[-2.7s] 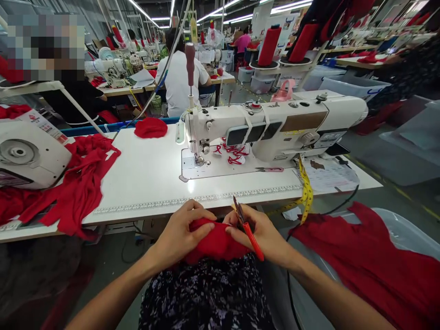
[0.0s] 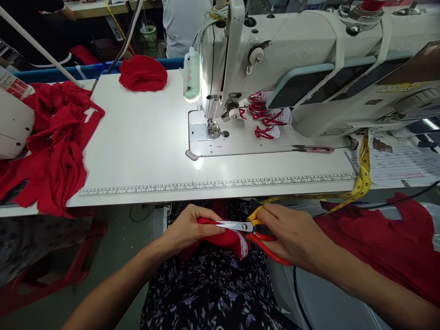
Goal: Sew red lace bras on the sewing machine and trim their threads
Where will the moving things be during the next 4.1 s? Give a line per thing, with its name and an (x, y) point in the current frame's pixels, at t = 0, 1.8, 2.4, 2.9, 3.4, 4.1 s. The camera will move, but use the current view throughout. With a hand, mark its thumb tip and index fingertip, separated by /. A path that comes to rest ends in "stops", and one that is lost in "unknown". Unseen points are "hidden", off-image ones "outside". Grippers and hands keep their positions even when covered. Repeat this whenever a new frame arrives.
scissors with red and yellow handles: (252, 228) (270, 158) (280, 160) stops
red bra piece with white label: (223, 239) (212, 234) (251, 272) hidden outside outside
left hand: (227, 230)/(226, 228) (202, 237)/(199, 211) unknown
right hand: (252, 229)/(263, 228) (271, 175)/(266, 174) (272, 317)/(262, 293) unknown

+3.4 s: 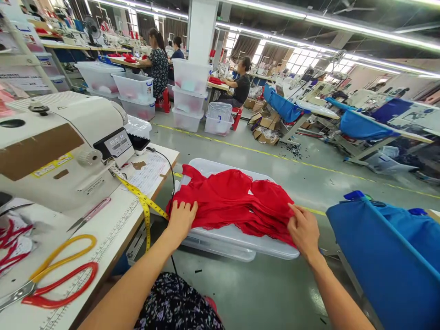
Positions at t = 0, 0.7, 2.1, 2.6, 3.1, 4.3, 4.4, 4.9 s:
scissors with red and yellow handles: (45, 280) (45, 280) (45, 280) (51, 278) (63, 242) stops
left hand: (191, 216)/(197, 204) (176, 260)/(179, 249) outside unknown
right hand: (291, 218)/(283, 203) (213, 206)/(208, 196) unknown

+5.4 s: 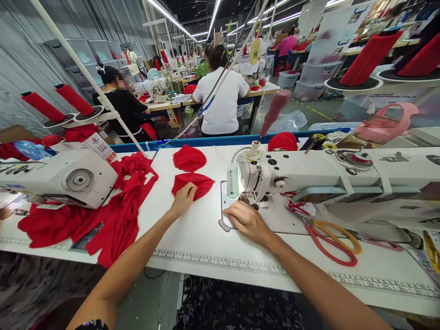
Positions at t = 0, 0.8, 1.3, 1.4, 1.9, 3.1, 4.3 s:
red fabric cup piece: (194, 185) (204, 224) (226, 255) (234, 288) (280, 253) (270, 265) (270, 261)
red fabric cup piece: hidden hidden hidden (215, 291) (207, 245) (203, 247) (212, 251)
left hand: (196, 187)/(195, 193) (203, 230)/(208, 229) (196, 246)/(204, 248) (204, 257)/(213, 264) (231, 228)/(232, 227) (227, 244)/(233, 232) (231, 251)/(240, 238)
right hand: (232, 213)/(224, 214) (216, 235)/(208, 227) (242, 258)/(241, 262) (257, 275)/(254, 279) (251, 234)/(254, 235) (254, 256)/(244, 239) (250, 264)/(243, 238)

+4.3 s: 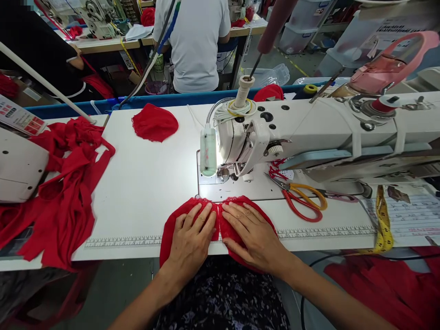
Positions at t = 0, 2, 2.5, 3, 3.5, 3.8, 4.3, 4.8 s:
scissors with red and yellow handles: (297, 195) (297, 195) (297, 195) (297, 195) (297, 195) (297, 194) (311, 201) (266, 238)
red fabric cup piece: (247, 231) (284, 259) (245, 270) (241, 271) (246, 270) (223, 271) (217, 261) (221, 266)
right hand: (227, 237)/(220, 213) (284, 264)/(267, 234) (249, 228)/(244, 223) (246, 228)/(245, 237) (245, 229)/(249, 236) (317, 209)/(308, 197) (327, 207)/(323, 203) (255, 252)/(273, 243)

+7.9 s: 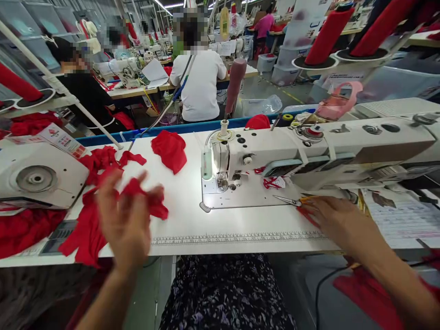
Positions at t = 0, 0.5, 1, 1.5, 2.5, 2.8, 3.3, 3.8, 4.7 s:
scissors with red and yellow handles: (301, 204) (314, 209) stops
long red fabric band: (141, 197) (210, 230) (212, 221) (240, 231) (223, 230) (221, 229) (218, 227) (218, 229) (223, 230)
left hand: (143, 192)/(116, 173) (179, 205)/(181, 188) (146, 212)/(141, 202) (223, 221)/(222, 232) (225, 252)/(222, 228) (229, 254)/(225, 229) (213, 238)/(214, 223) (214, 229)/(212, 230) (226, 225)/(224, 229)
right hand: (305, 207)/(300, 202) (239, 230)/(226, 223) (261, 221)/(251, 219) (269, 234)/(269, 244) (242, 236)/(230, 226) (233, 231)/(224, 221) (233, 230)/(222, 222) (226, 226)/(221, 211) (227, 222)/(225, 211)

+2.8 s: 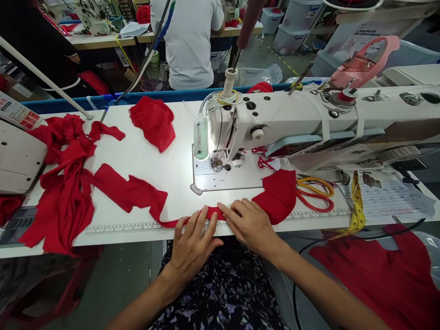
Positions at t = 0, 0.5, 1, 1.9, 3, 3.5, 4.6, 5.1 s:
long red fabric band: (214, 214) (212, 211) (212, 215) (217, 216) outside (410, 304) (383, 280) (395, 295)
left hand: (222, 239)/(219, 214) (206, 224)/(208, 208) (207, 214)/(205, 215) (222, 212)/(219, 215) outside outside/(423, 305) (404, 281)/(365, 254) unknown
right hand: (228, 215)/(218, 205) (227, 214)/(216, 206) (221, 212)/(216, 195) (223, 209)/(220, 195) outside outside outside/(430, 281) outside/(409, 273)

